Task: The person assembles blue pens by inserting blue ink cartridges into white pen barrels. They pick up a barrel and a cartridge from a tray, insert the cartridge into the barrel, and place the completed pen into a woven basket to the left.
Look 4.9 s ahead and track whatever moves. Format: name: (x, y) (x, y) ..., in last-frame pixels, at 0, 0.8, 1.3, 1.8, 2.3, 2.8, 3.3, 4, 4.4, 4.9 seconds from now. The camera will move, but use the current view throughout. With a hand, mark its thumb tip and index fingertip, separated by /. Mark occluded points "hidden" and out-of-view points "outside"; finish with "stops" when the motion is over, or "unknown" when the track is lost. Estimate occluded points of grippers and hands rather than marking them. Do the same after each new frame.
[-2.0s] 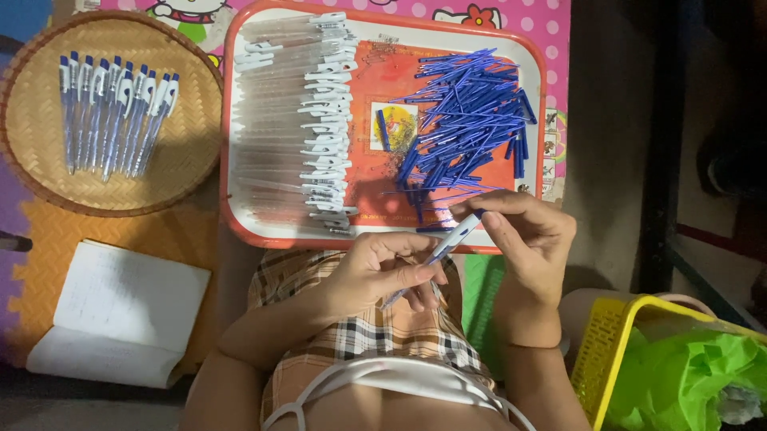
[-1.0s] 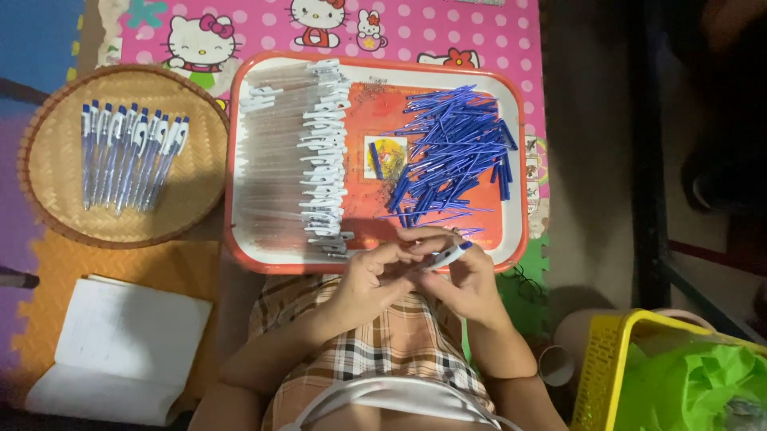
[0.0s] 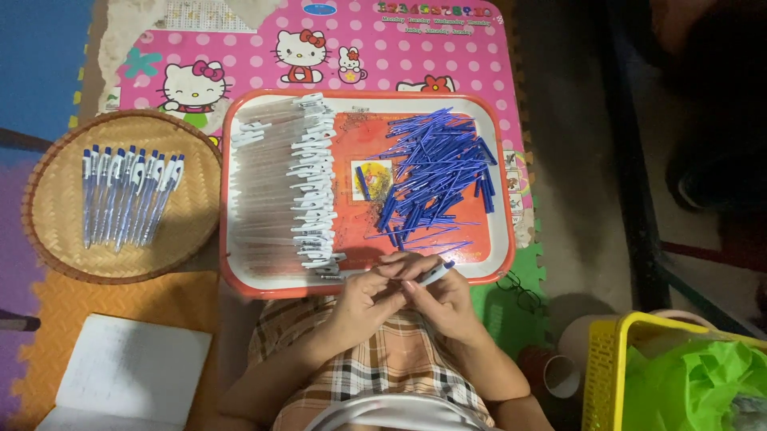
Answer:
assembled blue and white pen: (422, 281) (423, 287) (418, 279) (88, 191) stops
thin blue ink cartridge: hidden hidden hidden hidden hidden hidden hidden (457, 187) (451, 259) (434, 269)
left hand: (413, 293)/(417, 275) (411, 296)/(419, 285) (402, 293)/(411, 275) (88, 205)/(76, 187) (197, 163)/(208, 190) (373, 215)/(380, 206) (368, 210)/(379, 202) (377, 239)/(386, 225) (386, 268)/(383, 241) (379, 277)/(376, 252)
right hand: (402, 281)/(402, 279) (409, 289)/(405, 273) (409, 291)/(416, 255) (478, 232)/(475, 220) (478, 234)/(469, 223) (475, 234)/(464, 224) (472, 199)/(466, 188) (478, 192)/(479, 185) (513, 257)/(524, 252) (495, 263)/(505, 261)

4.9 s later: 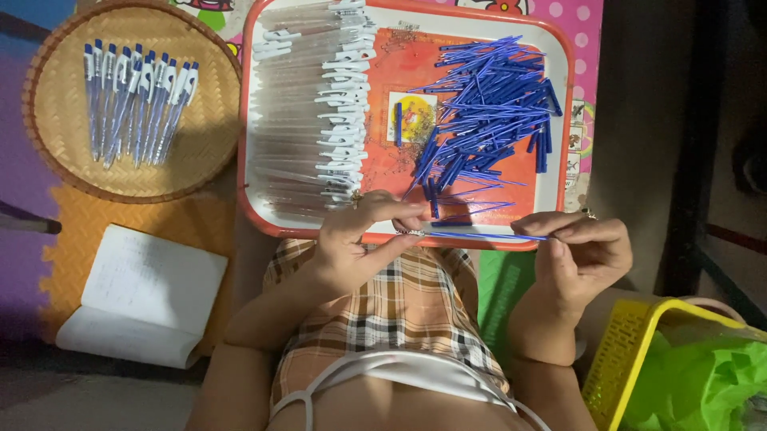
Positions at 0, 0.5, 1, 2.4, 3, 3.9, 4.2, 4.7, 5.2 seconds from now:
thin blue ink cartridge: (482, 236) (454, 231) (478, 208) (479, 204) (482, 212) (432, 235) hidden hidden hidden
clear pen barrel with white clip: hidden hidden hidden (251, 61) (348, 209) (385, 247) (383, 237) stops
dark blue pen plunger: hidden hidden hidden hidden hidden hidden hidden (535, 156) (546, 167)
left hand: (417, 237)/(420, 210) (440, 233)/(453, 222) (278, 56)/(314, 35) (260, 73)/(273, 66) (386, 218)/(390, 196) (402, 256)/(410, 264) (398, 241)/(395, 257) (396, 236)/(408, 241) (394, 231)/(411, 235)
right hand: (554, 238)/(567, 237) (490, 224)/(483, 224) (529, 215)/(524, 205) (519, 208)/(517, 202) (515, 211)/(508, 205) (423, 241)/(419, 225) (416, 238)/(405, 199) (530, 162)/(540, 145) (543, 174)/(546, 170)

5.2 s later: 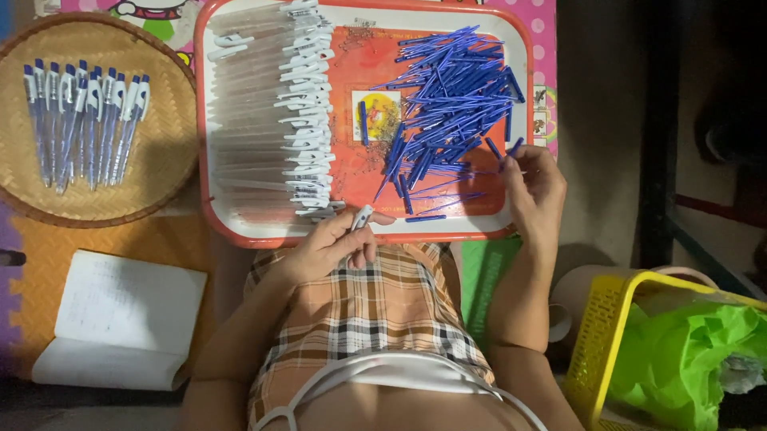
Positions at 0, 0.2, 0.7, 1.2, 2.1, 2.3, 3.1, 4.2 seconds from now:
clear pen barrel with white clip: (355, 232) (359, 231) (363, 219) (371, 213) (362, 219) (359, 216) (385, 253) (393, 244)
dark blue pen plunger: (512, 153) (514, 183) (456, 202) (437, 215) (421, 222) (435, 220) (469, 212) (425, 210)
left hand: (366, 231)/(385, 233) (372, 231)/(382, 248) (392, 226)/(401, 210) (414, 212)/(420, 200) (410, 219)/(412, 206) (407, 221)/(409, 208) (415, 261)/(431, 263) (422, 258)/(440, 255)
right hand: (510, 161)/(512, 156) (509, 189)/(510, 189) (454, 213)/(458, 200) (444, 223)/(452, 208) (417, 229)/(408, 207) (448, 229)/(444, 208) (483, 213)/(475, 206) (451, 222)/(441, 189)

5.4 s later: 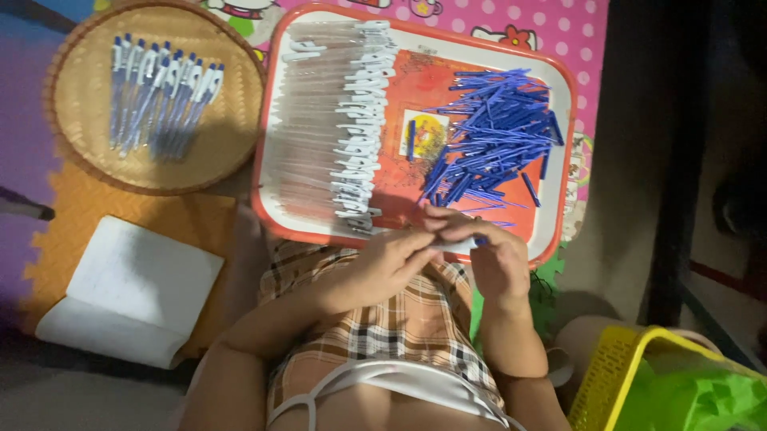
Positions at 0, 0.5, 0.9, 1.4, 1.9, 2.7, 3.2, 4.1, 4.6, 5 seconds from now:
clear pen barrel with white clip: (441, 248) (438, 256) (283, 173) (126, 88) stops
thin blue ink cartridge: hidden hidden hidden hidden hidden hidden (503, 132) (489, 232) (523, 265) (466, 244)
left hand: (435, 249)/(437, 251) (437, 263)/(447, 256) (289, 157)/(288, 149) (152, 90)/(125, 60) (378, 117)/(393, 110) (434, 164)/(436, 158) (437, 190)/(444, 180) (448, 220)/(457, 209) (458, 257)/(461, 248) (459, 256)/(469, 251)
right hand: (508, 249)/(443, 237) (430, 256)/(447, 228) (508, 222)/(545, 188) (536, 218)/(559, 195) (568, 234)/(595, 206) (514, 133)/(517, 115) (533, 153)/(530, 150) (492, 251)/(500, 238) (552, 276)/(535, 264) (480, 236)/(466, 239)

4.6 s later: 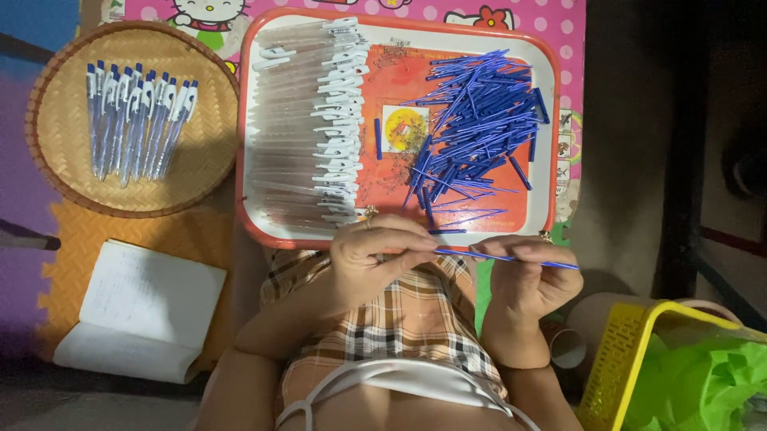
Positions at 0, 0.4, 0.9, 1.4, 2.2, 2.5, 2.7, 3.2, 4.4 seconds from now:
thin blue ink cartridge: (503, 257) (450, 239) (487, 226) (469, 212) (463, 223) (426, 222) (408, 216) hidden hidden
clear pen barrel with white clip: hidden hidden hidden (353, 169) (369, 229) (372, 243) (371, 240) (362, 234) (364, 228)
dark blue pen plunger: (378, 138) (378, 138) (378, 138) (378, 138) (378, 138) (378, 138) (378, 138) (379, 135) (404, 146)
left hand: (437, 255)/(437, 246) (440, 253)/(449, 247) (322, 112)/(324, 113) (357, 164)/(369, 164) (365, 225)/(387, 220) (378, 244)/(385, 232) (372, 238)/(379, 227) (362, 224)/(371, 218) (362, 220)/(373, 213)
right hand: (536, 266)/(519, 254) (467, 228)/(454, 232) (511, 219)/(503, 211) (488, 222)/(485, 210) (466, 224)/(465, 219) (430, 220)/(454, 173) (404, 224)/(410, 184) (393, 151)/(380, 142) (411, 132)/(408, 127)

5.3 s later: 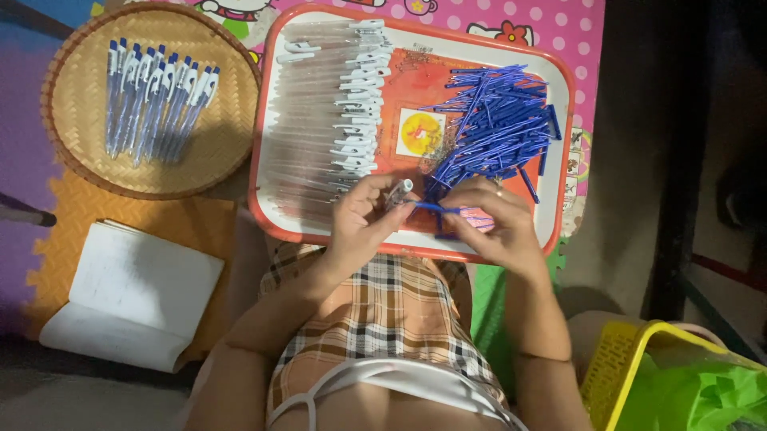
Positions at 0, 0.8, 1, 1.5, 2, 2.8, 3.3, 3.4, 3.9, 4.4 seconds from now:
clear pen barrel with white clip: (393, 199) (416, 247) (420, 249) (426, 241) (442, 248) (440, 245) (436, 255) (434, 264) (440, 259) (286, 159)
dark blue pen plunger: (437, 208) (492, 223) (492, 225) (473, 219) (482, 212) (466, 218) (469, 241) (466, 251) (471, 241) hidden
left hand: (410, 208)/(405, 185) (429, 254)/(442, 230) (434, 254)/(446, 230) (438, 250)/(444, 228) (437, 274)/(469, 259) (440, 266)/(461, 242) (437, 259)/(449, 258) (429, 267)/(441, 272) (440, 271)/(452, 265) (294, 157)/(294, 133)
right hand: (444, 220)/(443, 208) (511, 216)/(508, 212) (498, 215)/(501, 218) (460, 211)/(460, 218) (500, 224)/(487, 185) (419, 257)/(446, 190) (435, 250)/(421, 223) (484, 242)/(426, 267) (449, 257)/(431, 239) (517, 217)/(533, 187)

